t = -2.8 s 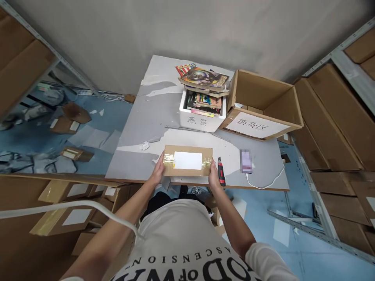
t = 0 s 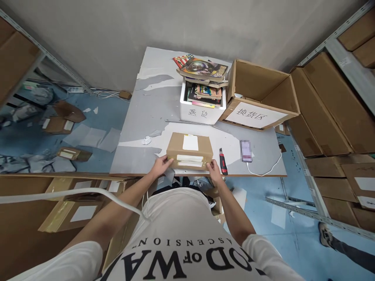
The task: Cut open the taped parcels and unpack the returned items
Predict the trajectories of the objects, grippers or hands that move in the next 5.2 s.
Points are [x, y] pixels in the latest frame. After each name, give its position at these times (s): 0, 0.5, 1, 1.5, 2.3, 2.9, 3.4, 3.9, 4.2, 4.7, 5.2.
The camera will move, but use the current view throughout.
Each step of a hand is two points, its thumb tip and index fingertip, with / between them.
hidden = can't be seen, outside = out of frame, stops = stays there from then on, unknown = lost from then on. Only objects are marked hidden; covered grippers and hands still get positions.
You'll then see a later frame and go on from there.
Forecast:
red and black utility knife: [223, 162] [223, 162] [223, 162] [223, 162] [223, 162] [223, 162] [222, 158] [205, 140] [184, 149] [185, 149] [205, 151]
left hand: [173, 160]/[173, 159] [175, 149]/[169, 158] unknown
right hand: [207, 163]/[207, 162] [208, 153]/[210, 159] [208, 166]/[210, 158] [208, 159]/[209, 158] [207, 167]/[207, 160] [209, 155]/[210, 159] [218, 163]/[223, 160] [202, 150]/[199, 138] [189, 152]/[179, 148] [192, 150]/[179, 148] [213, 152]/[199, 150]

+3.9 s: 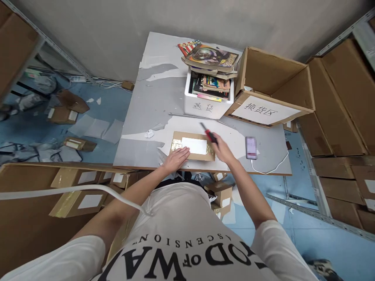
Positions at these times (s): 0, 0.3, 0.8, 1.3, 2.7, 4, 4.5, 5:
red and black utility knife: [210, 136] [187, 144] [187, 145] [207, 146] [231, 161] [245, 162] [226, 154] [221, 154]
left hand: [187, 161]/[191, 154] [187, 160]/[191, 154] [187, 160]/[191, 154] [189, 160]/[192, 154] [193, 164]/[193, 137] [195, 161]/[191, 136] [180, 137]/[179, 129] [179, 138]/[178, 135]
right hand: [207, 146]/[204, 134] [193, 147]/[182, 143] [196, 146]/[183, 144] [218, 149]/[203, 146] [226, 162]/[227, 154] [238, 167]/[240, 159] [223, 164]/[225, 155] [215, 149]/[217, 146]

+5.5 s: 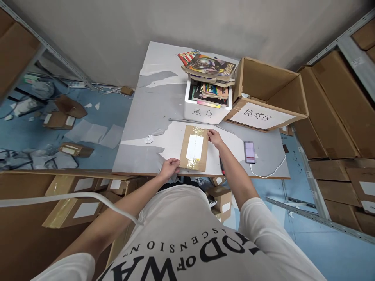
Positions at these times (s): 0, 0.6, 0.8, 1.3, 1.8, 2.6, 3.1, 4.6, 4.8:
red and black utility knife: [222, 166] [222, 166] [222, 166] [222, 166] [222, 166] [228, 163] [226, 160] hidden [225, 166]
left hand: [182, 161]/[179, 162] [187, 133]/[186, 126] [191, 128]/[191, 125] [177, 139]/[174, 138] [173, 156]/[168, 150] unknown
right hand: [207, 132]/[206, 131] [209, 169]/[209, 165] [203, 174]/[204, 169] [217, 152]/[215, 153] [217, 151]/[218, 147] [221, 165]/[223, 155] [223, 165]/[223, 155] [211, 152]/[214, 140] [200, 151]/[198, 140]

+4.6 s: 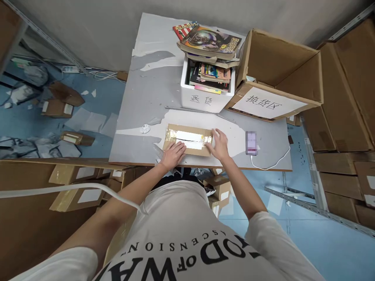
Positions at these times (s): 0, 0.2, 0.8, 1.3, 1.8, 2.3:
left hand: [184, 155]/[187, 148] [184, 154]/[188, 148] [181, 155]/[183, 142] [169, 153]/[174, 128] [173, 151]/[176, 129] [173, 144]/[180, 142]
right hand: [208, 143]/[212, 131] [196, 142]/[195, 130] [202, 122]/[201, 117] [194, 157]/[193, 153] [208, 153]/[203, 148] [200, 148]/[196, 149]

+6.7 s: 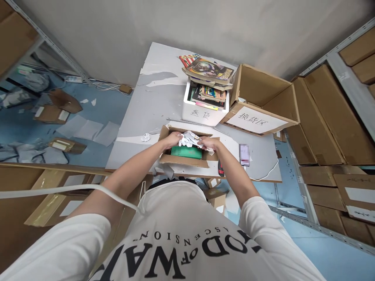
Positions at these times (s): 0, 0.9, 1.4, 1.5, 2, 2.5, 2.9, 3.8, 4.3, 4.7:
small cardboard parcel: [187, 149] [187, 149] [187, 149] [187, 149] [189, 148] [190, 138] [191, 123] stops
crumpled white packing paper: [191, 140] [126, 137] [140, 142] [143, 143] stops
green and white product box: [187, 152] [187, 152] [187, 152] [187, 152] [186, 151] [183, 134] [223, 142] [196, 158] stops
left hand: [184, 137]/[185, 139] [121, 142]/[120, 144] unknown
right hand: [196, 145]/[196, 145] [132, 143]/[133, 140] [136, 153]/[148, 145] [138, 161]/[141, 150] [177, 157]/[171, 151] [187, 142]/[184, 132] [230, 153]/[236, 142] [194, 166]/[195, 157] [196, 155]/[196, 153] [197, 160]/[194, 161]

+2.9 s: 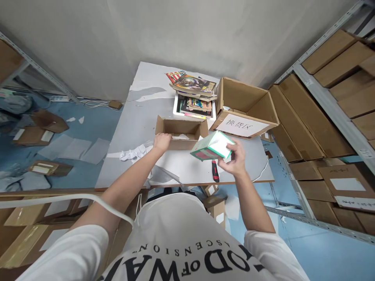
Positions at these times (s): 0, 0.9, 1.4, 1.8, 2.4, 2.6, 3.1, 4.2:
green and white product box: [212, 148] [189, 166] [186, 166] [187, 167] [186, 172] [186, 170] [185, 166] hidden
pink tumbler: hidden hidden hidden [185, 166] [186, 170] [186, 169] [195, 160] [195, 145]
left hand: [168, 141]/[171, 141] [188, 163]/[187, 155] [183, 176]/[188, 163] [186, 172]/[186, 167] [190, 181]/[183, 160] [190, 177]/[183, 159] [189, 174]/[182, 155] [201, 168]/[189, 145]
right hand: [219, 158]/[223, 146] [188, 174]/[189, 165] [189, 163]/[189, 161] [190, 168]/[188, 169] [187, 168]/[185, 163] [189, 172]/[184, 163] [201, 167]/[195, 150] [206, 164]/[200, 157]

